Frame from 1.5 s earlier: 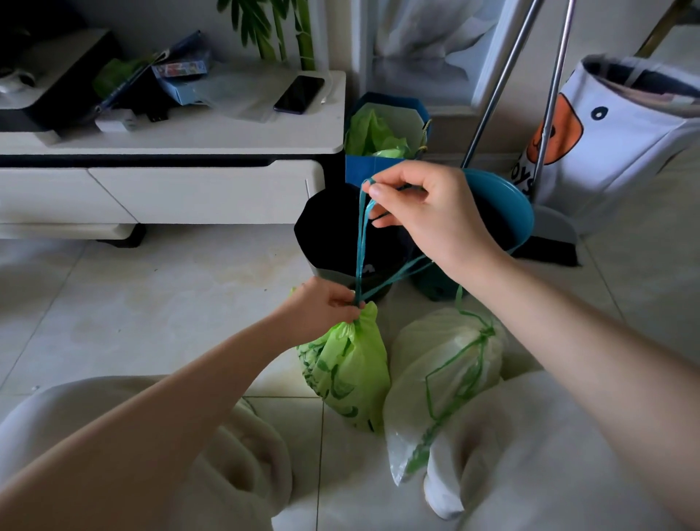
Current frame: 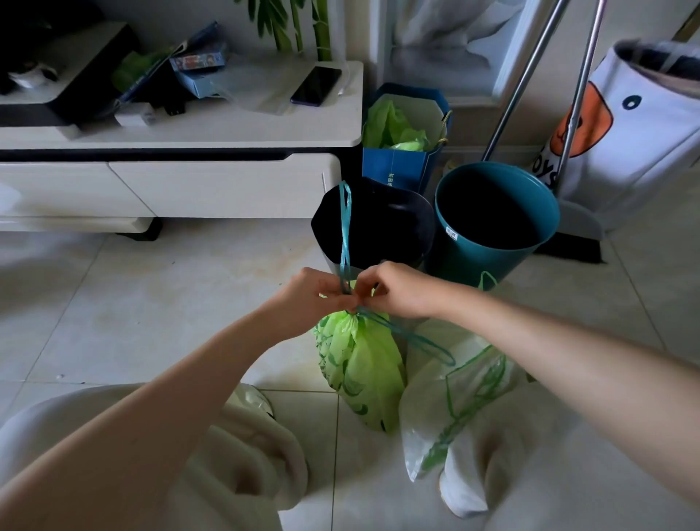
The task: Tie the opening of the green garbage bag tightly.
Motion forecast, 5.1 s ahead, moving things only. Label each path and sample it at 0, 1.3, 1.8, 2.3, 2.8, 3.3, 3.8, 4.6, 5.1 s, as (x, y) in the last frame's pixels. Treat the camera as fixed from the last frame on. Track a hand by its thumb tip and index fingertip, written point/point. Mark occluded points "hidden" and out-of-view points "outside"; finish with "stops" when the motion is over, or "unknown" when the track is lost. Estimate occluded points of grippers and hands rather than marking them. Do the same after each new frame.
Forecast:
green garbage bag: (362, 363) (358, 367) (355, 361) (361, 361) (360, 361) (361, 361) (365, 364) (372, 355) (376, 353)
left hand: (355, 301)/(356, 303) (349, 300)/(341, 298) (343, 295)/(337, 293) (329, 265)/(340, 270) (280, 268)/(291, 288) (267, 316)/(267, 330) (305, 222)/(313, 235) (378, 200)/(390, 206) (406, 213)/(418, 219)
right hand: (359, 303)/(353, 304) (354, 300)/(348, 293) (392, 253)/(383, 252) (400, 198)/(400, 236) (410, 217)/(414, 245) (433, 243)/(427, 255) (423, 205)/(424, 218) (417, 253)/(403, 261) (481, 296)/(505, 305)

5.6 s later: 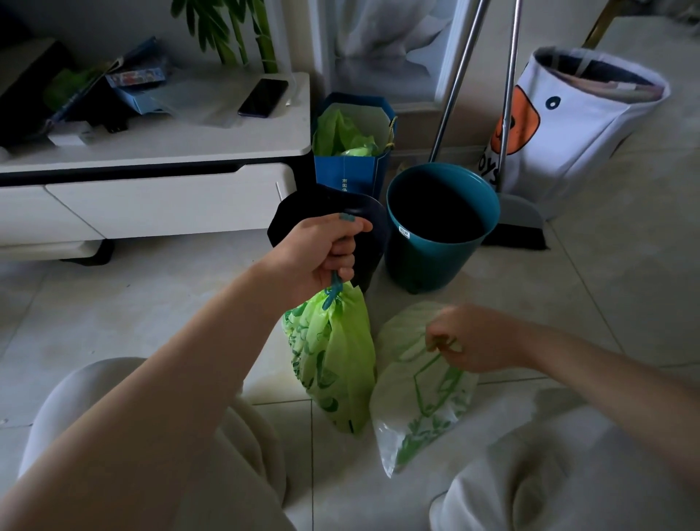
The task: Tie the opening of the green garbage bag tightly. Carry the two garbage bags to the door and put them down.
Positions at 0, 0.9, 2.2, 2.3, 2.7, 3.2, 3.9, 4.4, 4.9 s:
green garbage bag: (331, 356) (375, 371) outside outside outside hidden hidden hidden hidden
white garbage bag with green drawstring: (423, 385) (467, 404) outside outside outside hidden hidden hidden hidden
left hand: (360, 228)/(370, 230) (433, 247)/(441, 265) outside outside outside unknown
right hand: (449, 350)/(435, 350) (498, 282)/(502, 289) outside outside unknown

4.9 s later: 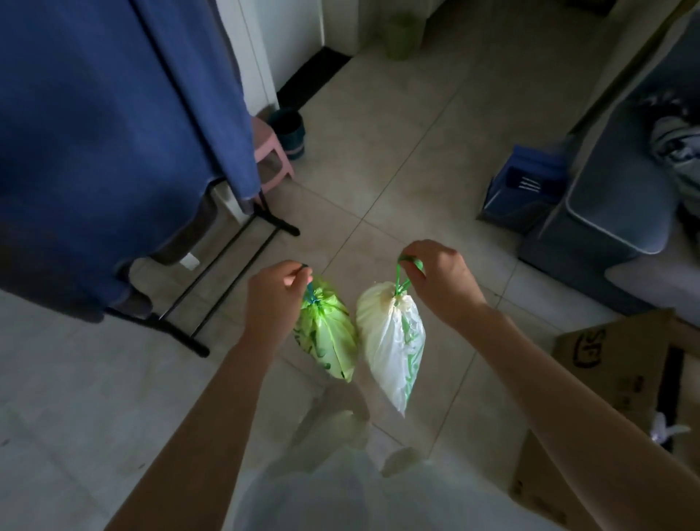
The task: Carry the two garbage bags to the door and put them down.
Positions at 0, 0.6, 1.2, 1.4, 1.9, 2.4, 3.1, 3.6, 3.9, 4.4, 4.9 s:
green garbage bag: (326, 332) (385, 137) (454, 23) outside outside outside outside outside outside outside outside
white garbage bag with green drawstring: (392, 342) (430, 151) (491, 40) (507, 9) outside outside outside outside outside outside outside
left hand: (304, 270)/(308, 279) (386, 90)/(386, 101) outside outside outside outside outside outside outside outside outside
right hand: (407, 262)/(403, 263) (463, 100)/(461, 103) outside outside outside outside outside outside outside outside outside

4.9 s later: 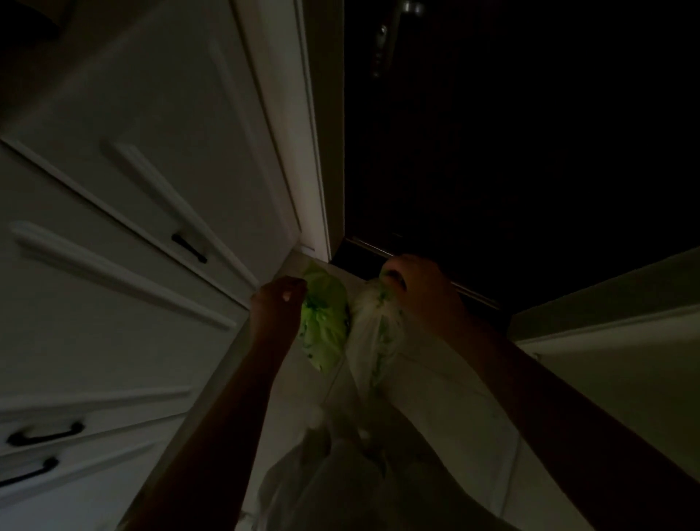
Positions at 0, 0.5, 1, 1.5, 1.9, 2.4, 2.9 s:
green garbage bag: (325, 319) (319, 266) (317, 256) (322, 262) (334, 256) (328, 241) (319, 230)
white garbage bag with green drawstring: (375, 334) (362, 262) (352, 239) (349, 241) (354, 235) (354, 220) (353, 225)
left hand: (297, 285)/(303, 284) (307, 250)/(310, 255) (302, 258)/(303, 259) (319, 265)/(319, 267) (316, 252)/(317, 255) (303, 219)/(303, 222) (307, 210)/(306, 212)
right hand: (389, 275)/(385, 270) (369, 224)/(367, 221) (349, 217)/(348, 219) (352, 225)/(350, 227) (357, 199)/(355, 201) (351, 177)/(349, 179) (352, 186)/(351, 188)

